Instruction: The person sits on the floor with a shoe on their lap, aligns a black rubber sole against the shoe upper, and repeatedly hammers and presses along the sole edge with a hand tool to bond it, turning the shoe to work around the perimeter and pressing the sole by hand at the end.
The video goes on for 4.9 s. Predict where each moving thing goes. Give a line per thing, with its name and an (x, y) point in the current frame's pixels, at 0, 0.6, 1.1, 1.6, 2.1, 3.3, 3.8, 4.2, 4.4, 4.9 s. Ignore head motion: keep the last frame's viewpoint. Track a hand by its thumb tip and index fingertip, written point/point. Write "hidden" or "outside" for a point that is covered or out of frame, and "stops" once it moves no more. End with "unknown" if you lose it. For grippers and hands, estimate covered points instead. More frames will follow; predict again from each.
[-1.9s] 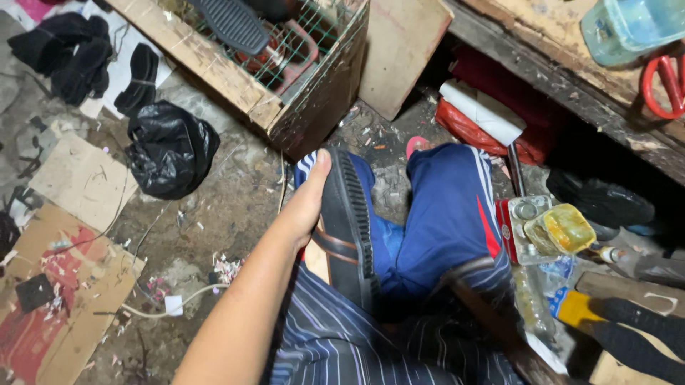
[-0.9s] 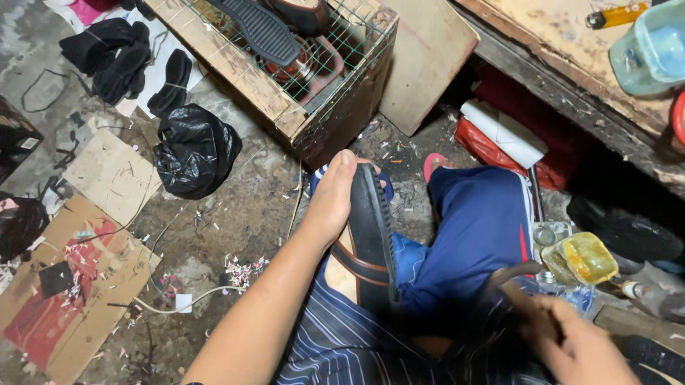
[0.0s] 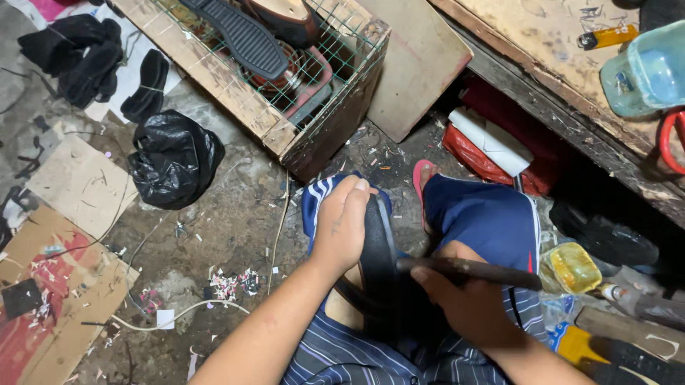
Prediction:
black shoe with ribbed sole on a wooden last: (372, 265) (375, 253) (394, 256) (388, 280) (343, 280) (343, 215) (347, 218) (394, 198) (414, 228) (420, 230)
cobbler's hammer with wooden handle: (466, 272) (439, 180) (504, 252) (490, 289) (435, 352) (463, 268) (460, 243) (506, 293) (513, 306) (557, 272)
left hand: (361, 185)/(372, 200) (356, 177)/(368, 194) (421, 297)/(405, 199) (415, 296)/(401, 229) (310, 266)/(354, 263) (364, 234)/(332, 198) (371, 241)/(340, 196) (410, 251)/(396, 196) (354, 171)/(363, 143) (384, 165)/(373, 162)
right hand: (419, 271)/(432, 276) (395, 187)/(412, 198) (483, 272)/(477, 272) (449, 295)/(471, 293) (377, 376)/(394, 369) (415, 272)/(426, 275) (413, 258)/(435, 263) (445, 320)/(458, 261) (482, 308)/(505, 270) (509, 282)/(520, 278)

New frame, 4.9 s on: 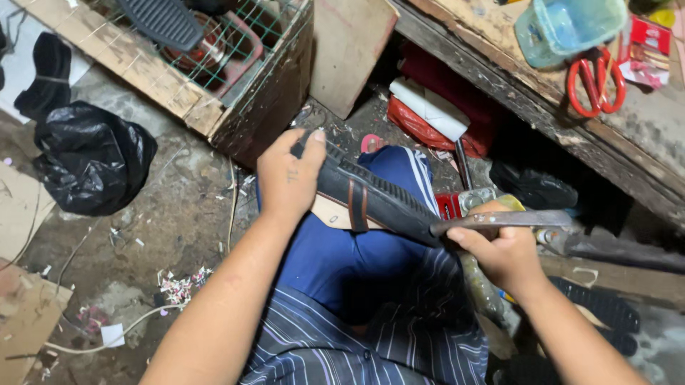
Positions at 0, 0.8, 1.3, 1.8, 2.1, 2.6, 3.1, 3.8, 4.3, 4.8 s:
black shoe with ribbed sole on a wooden last: (366, 198) (360, 194) (366, 188) (373, 195) (368, 188) (355, 199) (365, 184) (370, 189) stops
cobbler's hammer with wooden handle: (495, 221) (432, 154) (407, 116) (438, 137) (419, 127) (432, 119) (438, 212) (526, 268) (402, 210) (538, 210)
left hand: (322, 135)/(312, 134) (321, 132)/(307, 131) (339, 127)/(308, 118) (338, 126)/(317, 123) (331, 123)/(310, 120) (325, 139)/(321, 133) (317, 192)/(306, 169) (315, 188)/(309, 171) (320, 182)/(314, 167) (314, 185)/(311, 170)
right hand: (454, 236)/(463, 232) (393, 190)/(405, 180) (372, 162)/(393, 156) (405, 170)/(417, 165) (385, 162)/(397, 158) (349, 181)/(365, 156) (422, 261)/(421, 248) (396, 250)/(409, 227) (424, 263)/(447, 255) (473, 282)/(473, 264)

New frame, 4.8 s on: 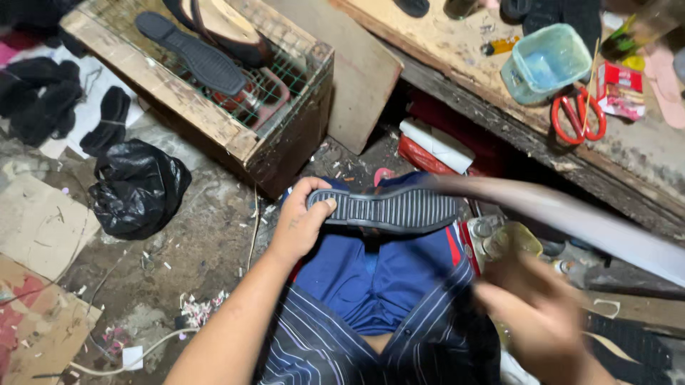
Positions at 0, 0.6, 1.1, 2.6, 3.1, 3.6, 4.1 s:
cobbler's hammer with wooden handle: (530, 219) (391, 233) (649, 322) (421, 238) (515, 194) (537, 292) (419, 225)
left hand: (331, 204)/(329, 191) (322, 191)/(335, 187) (363, 227)/(374, 189) (361, 219)/(375, 178) (336, 232)/(334, 188) (339, 233)/(337, 189) (341, 229)/(339, 184)
right hand: (476, 286)/(476, 273) (399, 277)/(413, 267) (549, 290)/(536, 258) (434, 279)/(454, 272) (478, 271)/(483, 253) (404, 267)/(400, 248) (438, 283)/(451, 275)

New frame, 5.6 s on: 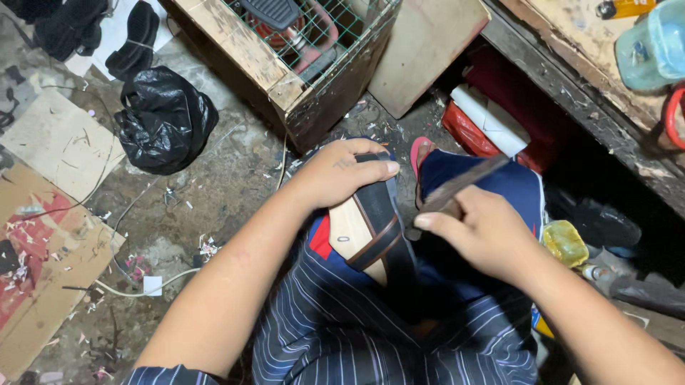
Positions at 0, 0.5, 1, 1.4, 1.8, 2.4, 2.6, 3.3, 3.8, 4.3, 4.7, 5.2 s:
black shoe with ribbed sole on a wooden last: (377, 230) (375, 228) (376, 230) (388, 224) (398, 228) (380, 223) (390, 194) (350, 231) (394, 179) (395, 165) (380, 153) (429, 238)
cobbler's hammer with wooden handle: (454, 188) (429, 164) (455, 181) (486, 221) (479, 227) (491, 207) (523, 224) (467, 308) (482, 279) (474, 250) (476, 237) (505, 319)
left hand: (394, 170)/(389, 160) (389, 149)/(385, 159) (381, 144)/(381, 162) (396, 140)/(411, 168) (410, 152)/(405, 177) (399, 202)/(387, 194) (405, 234)/(385, 173) (340, 225)/(343, 209) (391, 203)/(353, 161) (382, 196)/(353, 152) (372, 182)/(352, 146) (388, 139)/(421, 148)
right hand: (421, 220)/(428, 208) (412, 197)/(433, 181) (420, 179)/(427, 181) (435, 214)/(470, 211) (433, 207)/(466, 203) (433, 215)/(467, 212) (454, 226)/(490, 229) (406, 307)/(439, 303) (426, 265)/(456, 272) (426, 247)/(447, 255) (423, 224)/(443, 229) (477, 329)/(497, 293)

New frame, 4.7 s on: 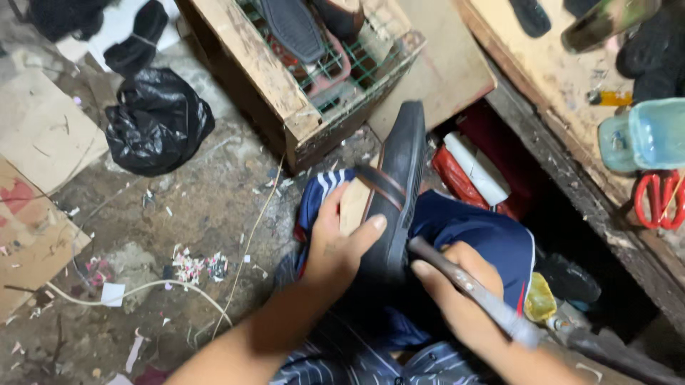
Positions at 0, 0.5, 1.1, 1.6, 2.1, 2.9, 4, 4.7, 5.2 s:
black shoe with ribbed sole on a wooden last: (387, 195) (424, 282) (428, 288) (431, 281) (431, 277) (408, 253) (410, 275) (404, 263) (411, 251)
cobbler's hammer with wooden handle: (469, 287) (489, 370) (510, 339) (501, 277) (502, 272) (468, 282) (458, 221) (469, 221) (464, 199)
left hand: (378, 222)/(359, 183) (396, 183)/(422, 193) (427, 191)/(433, 206) (424, 184)/(436, 200) (423, 183)/(431, 195) (391, 178)/(420, 200) (404, 204)/(405, 193) (396, 227)/(403, 212) (413, 246)/(432, 205)
right hand: (420, 267)/(438, 275) (462, 378)/(483, 343) (461, 341)/(484, 349) (455, 293)/(465, 292) (442, 262)/(456, 261) (415, 280)/(426, 278) (410, 237)/(427, 237) (419, 229)/(425, 227) (419, 212)/(427, 208)

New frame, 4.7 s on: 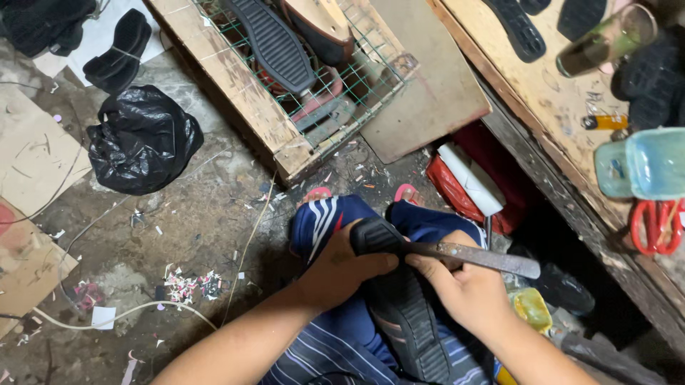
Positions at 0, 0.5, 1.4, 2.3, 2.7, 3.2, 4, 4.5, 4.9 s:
black shoe with ribbed sole on a wooden last: (400, 299) (408, 295) (405, 276) (418, 254) (407, 268) (410, 267) (410, 264) (420, 266) (435, 280)
cobbler's hammer with wooden handle: (466, 255) (460, 232) (498, 341) (544, 274) (505, 315) (627, 357) (498, 313) (425, 289) outside
left hand: (391, 263)/(399, 244) (410, 290)/(428, 245) (469, 287)/(448, 266) (470, 299)/(468, 225) (443, 318)/(461, 252) (446, 316)/(462, 256) (364, 249)/(353, 231) (379, 247)/(363, 226) (386, 300)/(388, 244)
right hand: (415, 262)/(421, 259) (415, 245)/(423, 239) (473, 315)/(474, 321) (502, 280)/(502, 271) (479, 350)/(484, 338) (511, 374)/(510, 364) (486, 360)/(486, 365) (433, 335)/(451, 327) outside/(585, 383)

